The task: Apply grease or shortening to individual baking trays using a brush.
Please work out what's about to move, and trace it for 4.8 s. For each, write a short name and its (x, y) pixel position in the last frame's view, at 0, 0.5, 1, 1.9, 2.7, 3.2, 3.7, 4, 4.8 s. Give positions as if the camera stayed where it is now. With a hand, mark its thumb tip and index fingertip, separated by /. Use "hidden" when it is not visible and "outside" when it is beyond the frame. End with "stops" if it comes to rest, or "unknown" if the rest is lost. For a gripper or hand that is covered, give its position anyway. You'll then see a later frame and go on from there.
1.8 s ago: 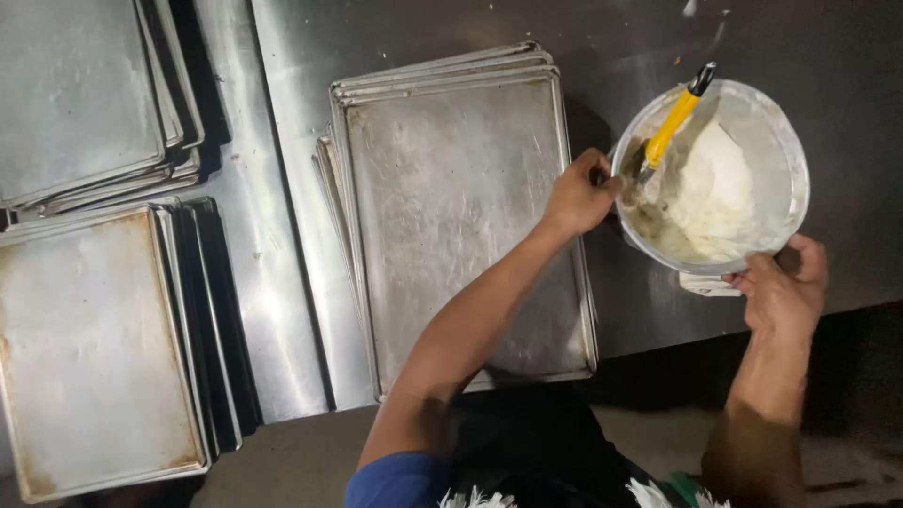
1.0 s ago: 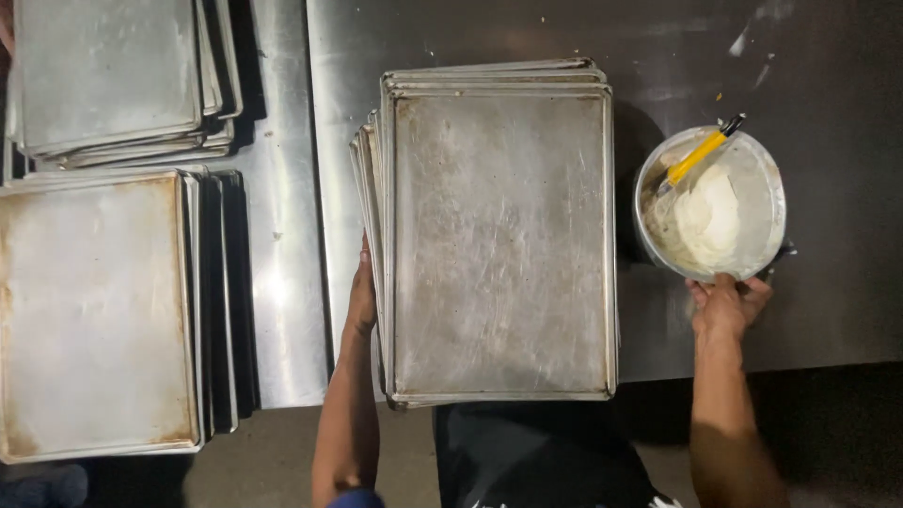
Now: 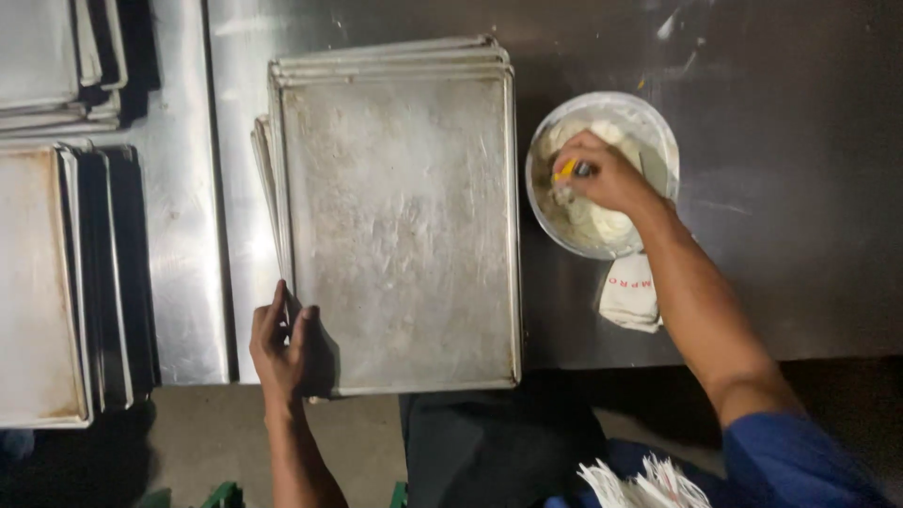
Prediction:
yellow-handled brush: (571, 169) (622, 159) (676, 223) (563, 236) (507, 396) (344, 417) (493, 305) (365, 315) (435, 171)
left hand: (309, 312)/(283, 281) (295, 314)/(278, 291) (331, 161)/(302, 110) (317, 344)/(304, 312) (296, 307)/(258, 248) (309, 302)/(275, 245) (298, 314)/(263, 253) stops
right hand: (558, 182)/(559, 163) (607, 153)/(621, 155) (701, 223)/(687, 226) (584, 220)/(570, 218) (501, 387)/(502, 389) (332, 399)/(333, 405) (482, 295)/(476, 302) (346, 303)/(345, 314) (422, 163)/(419, 166)

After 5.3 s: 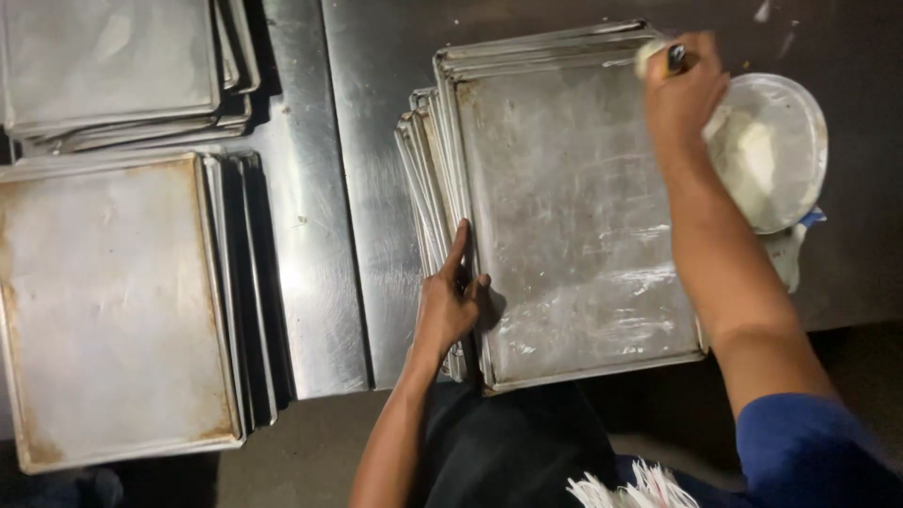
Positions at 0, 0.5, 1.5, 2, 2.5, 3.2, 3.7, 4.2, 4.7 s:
yellow-handled brush: (666, 58) (467, 96) (712, 251) (734, 100) (721, 251) (537, 267) (452, 272) (441, 274) (432, 270)
scuffed metal baking tray: (576, 219) (576, 219) (576, 219) (565, 223) (593, 214) (431, 241) (400, 257) (387, 259) (374, 262)
stack of trays with brown-stained edges: (116, 310) (116, 310) (116, 310) (116, 310) (116, 310) (116, 310) (116, 310) (116, 310) (86, 329)
left hand: (482, 278)/(457, 215) (481, 279)/(464, 219) (482, 297)/(465, 225) (469, 305)/(457, 264) (486, 288)/(474, 286) (317, 305)/(313, 297) (318, 297)/(291, 275) (307, 295)/(276, 276) (277, 280)/(264, 266)
right hand: (660, 46)/(660, 54) (466, 89)/(470, 89) (699, 232)/(704, 248) (742, 85)/(739, 79) (722, 241)/(715, 239) (524, 256)/(517, 259) (441, 261)/(443, 270) (430, 266)/(432, 273) (425, 263)/(428, 271)

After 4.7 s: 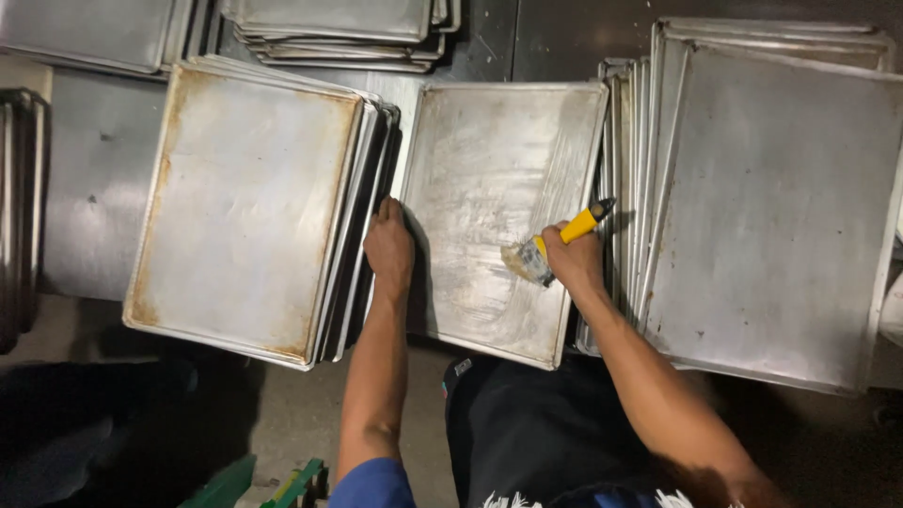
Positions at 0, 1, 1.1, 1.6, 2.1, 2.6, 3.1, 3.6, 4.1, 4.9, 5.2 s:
yellow-handled brush: (556, 238) (545, 246) (542, 251) (551, 250) outside outside outside outside (889, 409) outside (670, 309)
scuffed metal baking tray: (497, 219) (486, 221) (485, 224) (468, 218) (423, 224) stops
stack of trays with brown-stained edges: (243, 214) (224, 203) (219, 199) (225, 207) stops
left hand: (404, 214)/(395, 198) (373, 168)/(367, 146) (366, 166)/(361, 145) (379, 245)/(372, 251) (607, 264)/(582, 218) (663, 235)/(634, 197) (659, 231)/(648, 202) (639, 240)/(639, 211) (642, 265)/(630, 207) (640, 275)/(637, 206) (632, 275)/(634, 210)
right hand: (551, 229)/(550, 239) (537, 239)/(536, 249) (536, 242)/(534, 252) (543, 239)/(539, 249) outside outside outside outside (902, 386)/(892, 380) outside (679, 284)/(682, 286)

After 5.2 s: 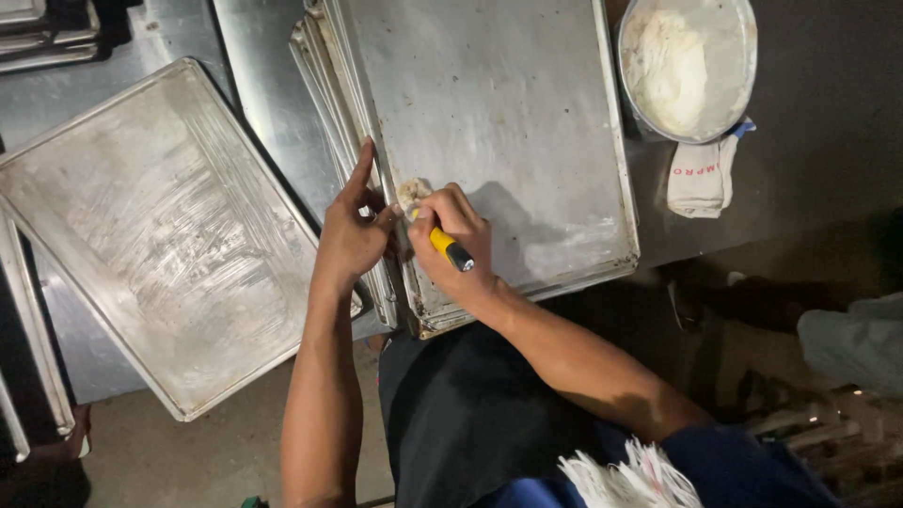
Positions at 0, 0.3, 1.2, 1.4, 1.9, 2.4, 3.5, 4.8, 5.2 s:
yellow-handled brush: (435, 231) (607, 98) outside (501, 34) outside (372, 94) outside (636, 136) outside
left hand: (397, 209)/(366, 138) (403, 210)/(367, 139) (399, 206)/(369, 138) (399, 209)/(370, 140) (393, 208)/(364, 140) (393, 210)/(363, 140) (390, 201)/(360, 138) (390, 223)/(359, 145) (391, 227)/(367, 152)
right hand: (434, 202)/(436, 204) (592, 82)/(592, 85) outside (486, 32)/(493, 12) outside (365, 68)/(372, 65) outside (625, 122)/(623, 127) outside

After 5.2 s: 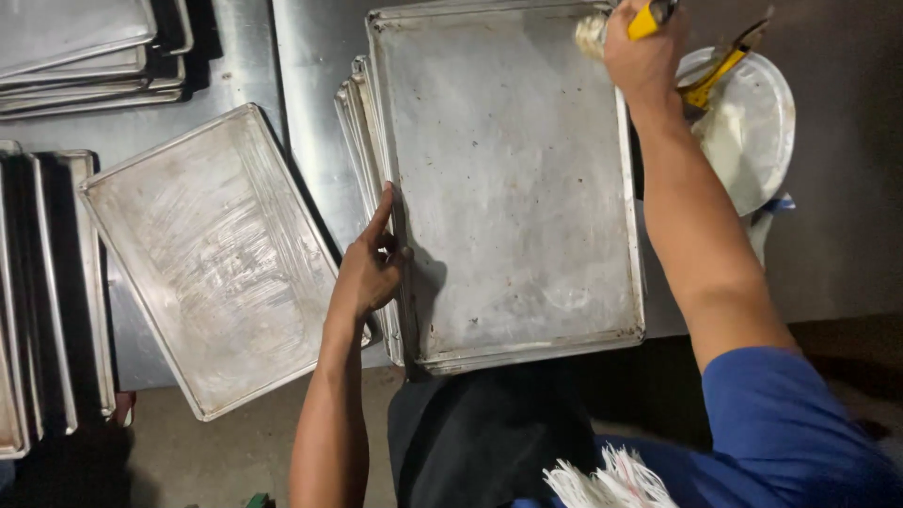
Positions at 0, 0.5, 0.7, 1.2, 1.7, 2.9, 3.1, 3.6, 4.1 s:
yellow-handled brush: (631, 25) (684, 244) (710, 254) (563, 292) (693, 288) (770, 204) (748, 118) (743, 184) (606, 305)
gray metal baking tray with dark specks: (508, 181) (524, 174) (549, 173) (256, 265) (246, 254) (217, 269) (226, 263) stops
left hand: (404, 255)/(388, 187) (425, 273)/(415, 249) (442, 253)/(426, 251) (178, 379)/(172, 365) (171, 402)/(152, 426) (186, 383)/(157, 389) (344, 272)/(316, 237) (419, 237)/(395, 184) (427, 235)/(399, 175)
right hand: (627, 15)/(633, 13) (682, 227)/(671, 229) (713, 233)/(697, 234) (541, 282)/(531, 289) (689, 269)/(676, 270) (781, 178)/(770, 180) (750, 96)/(757, 103) (740, 161)/(724, 160) (612, 289)/(609, 288)

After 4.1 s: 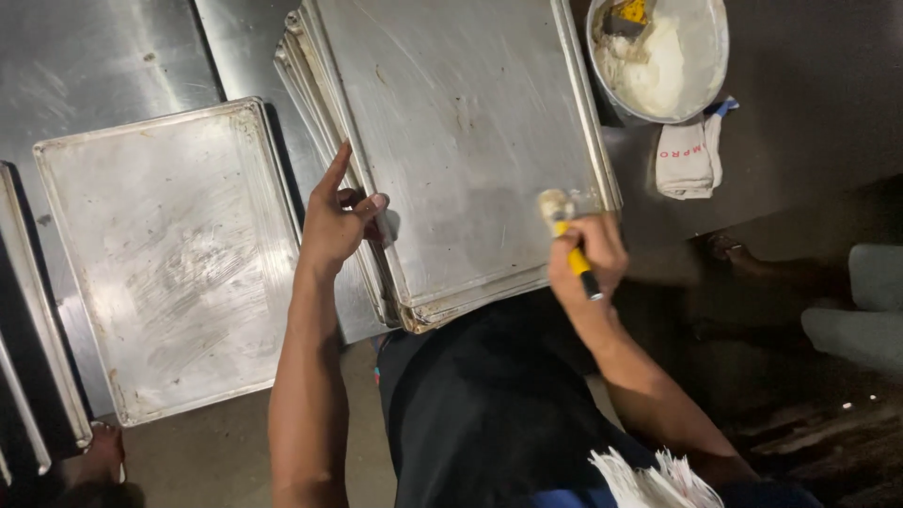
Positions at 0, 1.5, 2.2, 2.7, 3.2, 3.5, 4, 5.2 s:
yellow-handled brush: (570, 244) (560, 110) (389, 172) (578, 26) (386, 125) (474, 70) outside outside
left hand: (383, 200)/(344, 141) (383, 209)/(347, 146) (380, 215)/(343, 159) (378, 216)/(339, 159) (376, 213)/(341, 160) (369, 206)/(329, 157) (378, 208)/(344, 159) (368, 204)/(334, 153)
right hand: (574, 227)/(571, 226) (548, 91)/(542, 98) (385, 150)/(381, 149) (563, 12)/(560, 20) (375, 109)/(377, 105) (461, 54)/(456, 60) outside outside

